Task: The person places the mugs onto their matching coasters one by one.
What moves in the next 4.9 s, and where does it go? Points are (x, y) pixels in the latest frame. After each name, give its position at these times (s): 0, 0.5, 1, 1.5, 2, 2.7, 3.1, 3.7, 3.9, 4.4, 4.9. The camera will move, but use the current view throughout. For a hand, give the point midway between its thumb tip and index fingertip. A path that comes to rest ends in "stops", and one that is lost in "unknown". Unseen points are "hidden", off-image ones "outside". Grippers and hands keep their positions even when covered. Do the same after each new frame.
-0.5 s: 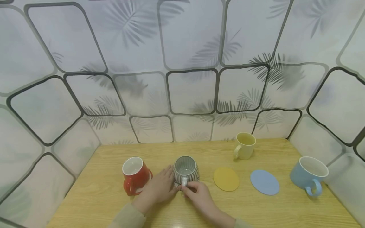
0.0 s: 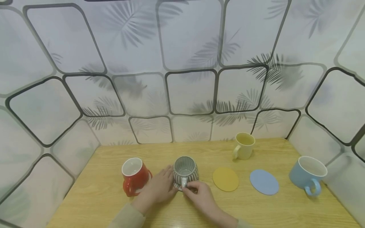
left hand: (176, 179) (174, 177) (171, 173) (169, 167) (172, 165) (183, 167) (189, 168) (197, 171) (199, 173) (205, 177) (210, 182)
right hand: (182, 190) (186, 189) (190, 187) (194, 181) (200, 175) (212, 165) (218, 162) (225, 158) (227, 158) (232, 157) (235, 158)

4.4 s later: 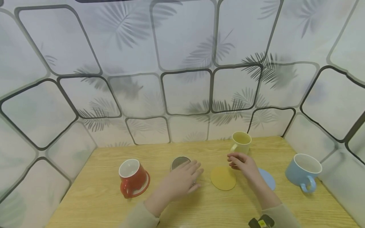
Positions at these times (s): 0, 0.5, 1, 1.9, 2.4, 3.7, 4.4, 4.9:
left hand: (202, 176) (207, 182) (210, 184) (214, 182) (216, 181) (216, 177) unknown
right hand: (229, 156) (232, 157) (235, 157) (237, 156) (238, 156) (238, 153) (236, 152) (234, 151)

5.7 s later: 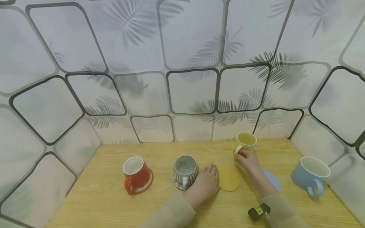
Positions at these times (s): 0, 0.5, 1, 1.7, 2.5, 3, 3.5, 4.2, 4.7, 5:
yellow mug: (245, 144) (246, 144) (246, 144) (245, 144) (246, 144) (247, 145) (248, 144) (246, 147) (244, 149) (241, 152)
right hand: (234, 153) (232, 150) (233, 149) (232, 149) (240, 151) (245, 149) (248, 149) (248, 152) (247, 155) (245, 158)

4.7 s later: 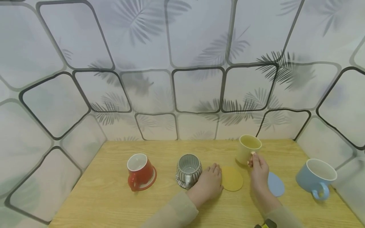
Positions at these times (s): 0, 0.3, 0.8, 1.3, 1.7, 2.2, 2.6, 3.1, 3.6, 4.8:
yellow mug: (248, 149) (245, 152) (243, 155) (239, 158) (238, 160) (235, 163) (233, 165) (233, 167) stops
right hand: (251, 156) (249, 159) (247, 163) (244, 166) (243, 169) (241, 171) (240, 173) (238, 175) (239, 179) (236, 178)

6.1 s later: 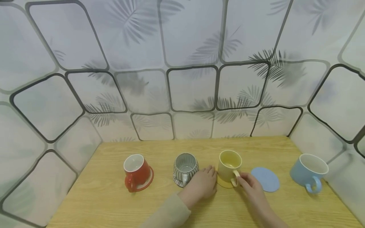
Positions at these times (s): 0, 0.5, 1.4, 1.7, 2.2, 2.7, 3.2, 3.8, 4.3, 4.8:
left hand: (216, 178) (216, 185) (225, 191) (229, 190) (237, 192) (244, 195) (251, 196) (259, 197) (263, 198) (269, 200)
right hand: (236, 175) (241, 176) (253, 171) (258, 170) (266, 167) (275, 162) (281, 160) (289, 162) (296, 163) (306, 164)

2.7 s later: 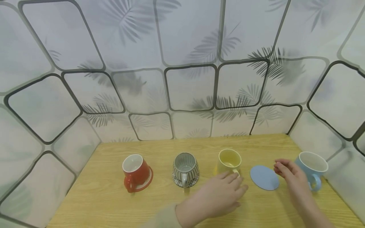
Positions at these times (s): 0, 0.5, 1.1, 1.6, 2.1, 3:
left hand: (243, 196) (250, 197) (259, 197) (263, 198) (268, 200) (273, 197)
right hand: (275, 162) (281, 160) (289, 162) (296, 163) (306, 164) (317, 163)

